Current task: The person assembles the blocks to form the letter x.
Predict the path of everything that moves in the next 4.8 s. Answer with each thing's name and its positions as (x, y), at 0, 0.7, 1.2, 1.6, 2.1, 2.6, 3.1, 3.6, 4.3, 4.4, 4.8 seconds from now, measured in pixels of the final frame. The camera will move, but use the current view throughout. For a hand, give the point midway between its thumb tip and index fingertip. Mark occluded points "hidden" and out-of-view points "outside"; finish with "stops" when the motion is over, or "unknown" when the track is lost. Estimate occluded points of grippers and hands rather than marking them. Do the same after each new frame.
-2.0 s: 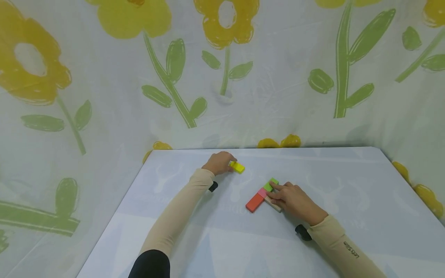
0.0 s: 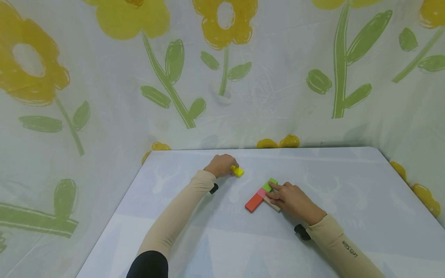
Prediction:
yellow rectangular block: (237, 171) (239, 173) (239, 174) (241, 176) (244, 178) (245, 180) (247, 181) (247, 182) (249, 183) stops
left hand: (235, 172) (236, 174) (237, 175) (239, 177) (241, 179) (242, 181) (244, 183) (245, 184) stops

